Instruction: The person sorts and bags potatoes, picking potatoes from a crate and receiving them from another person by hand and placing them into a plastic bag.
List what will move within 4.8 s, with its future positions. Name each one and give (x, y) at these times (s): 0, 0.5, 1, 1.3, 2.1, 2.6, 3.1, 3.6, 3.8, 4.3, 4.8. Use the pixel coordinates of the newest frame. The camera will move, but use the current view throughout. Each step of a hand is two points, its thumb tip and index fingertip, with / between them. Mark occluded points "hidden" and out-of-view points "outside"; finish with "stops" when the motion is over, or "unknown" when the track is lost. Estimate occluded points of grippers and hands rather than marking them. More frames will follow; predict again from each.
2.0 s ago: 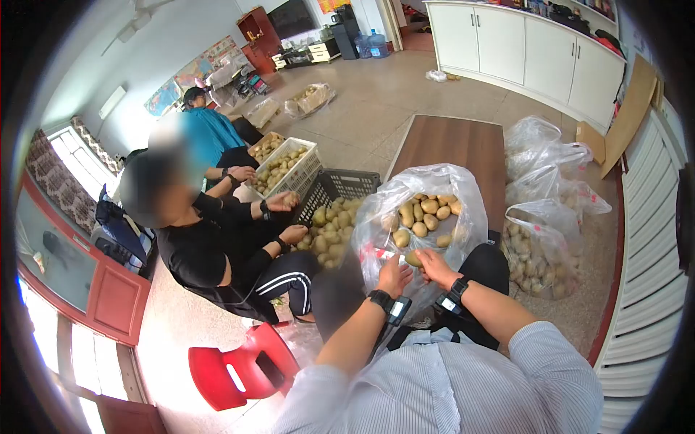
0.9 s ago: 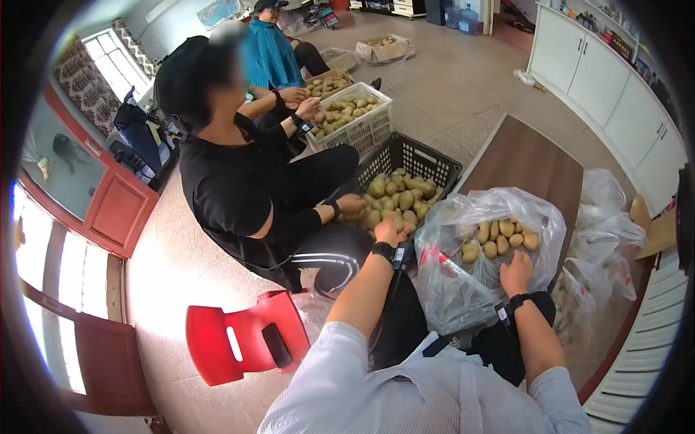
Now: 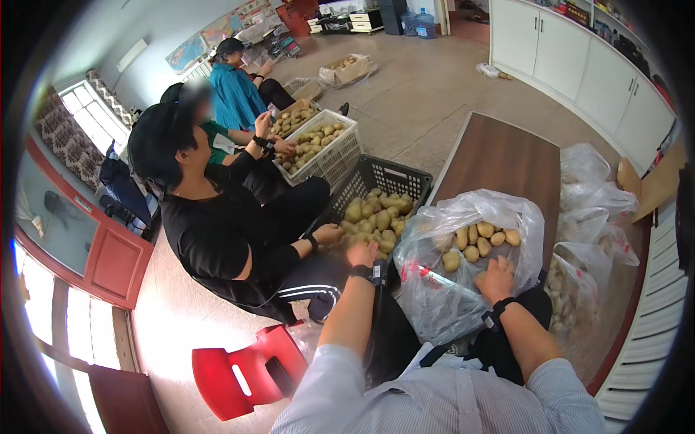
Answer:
small yellow potato: hidden hidden hidden (469, 275) (401, 246) hidden hidden hidden hidden hidden hidden
round tan potato: hidden (494, 268) (494, 268) (494, 268) hidden hidden hidden (480, 276) (472, 269) (434, 268) (406, 250)
left hand: (369, 240)/(366, 239) (422, 253)/(424, 254) (438, 269)/(439, 268) (444, 269)/(443, 273) (396, 239)/(402, 238) (375, 238)/(371, 234) (375, 242)/(360, 237) (374, 239)/(370, 237) (385, 239)/(387, 239) (425, 252)/(433, 260) (400, 241)/(408, 243)
right hand: (479, 281)/(493, 262) (474, 290)/(479, 278) (476, 289)/(480, 281) (466, 283)/(473, 267) (488, 274)/(492, 260) (488, 279)/(489, 262) (480, 278)/(488, 266) (480, 270)/(478, 267) (473, 269)/(470, 264) (441, 260)/(434, 267) (450, 271)/(450, 274)

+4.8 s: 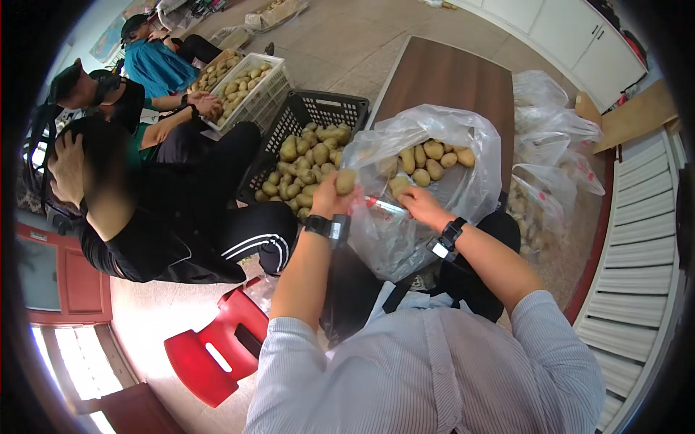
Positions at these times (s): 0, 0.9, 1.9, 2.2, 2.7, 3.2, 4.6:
round yellow potato: (400, 187) (400, 187) (400, 187) (400, 187) (397, 187) (394, 187) (413, 196)
brownish oval potato: (388, 166) (388, 166) (383, 159) (406, 164) (362, 189) (321, 176) hidden
left hand: (337, 172)/(347, 173) (380, 185)/(380, 180) (357, 170)/(351, 159) (357, 172)/(354, 165) (352, 170)/(362, 175) (305, 165)/(314, 166) (308, 169)/(314, 170)
right hand: (399, 198)/(399, 201) (388, 149)/(387, 148) (389, 170)/(385, 149) (402, 173)/(409, 150) (364, 178)/(367, 168) (399, 196)/(397, 184) (415, 207)/(415, 197)

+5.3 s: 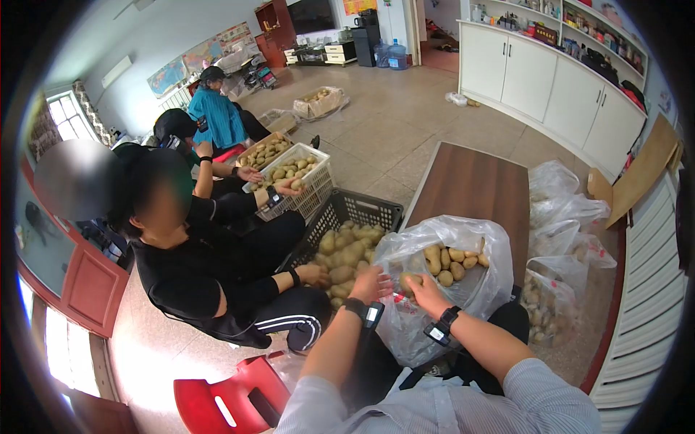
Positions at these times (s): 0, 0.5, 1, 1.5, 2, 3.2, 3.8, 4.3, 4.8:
round yellow potato: (409, 282) (388, 280) (360, 270) (351, 272) hidden hidden hidden hidden hidden
long yellow potato: (433, 258) (433, 258) (433, 258) (433, 258) (433, 258) (430, 273) (437, 274) (418, 280) (389, 275)
left hand: (379, 267)/(384, 270) (391, 280)/(391, 274) (352, 264)/(357, 261) (342, 268)/(345, 265) (346, 268)/(347, 270) (356, 264)/(356, 263) (359, 265)/(361, 264) (383, 267)/(385, 269) (388, 269)/(395, 270)
right hand: (409, 280)/(413, 278) (400, 280)/(403, 277) (442, 281)/(442, 273) (445, 287)/(443, 276) (438, 262)/(429, 249) (435, 263)/(430, 257) (450, 278)/(445, 263) (418, 286)/(418, 281) (404, 280)/(403, 284)

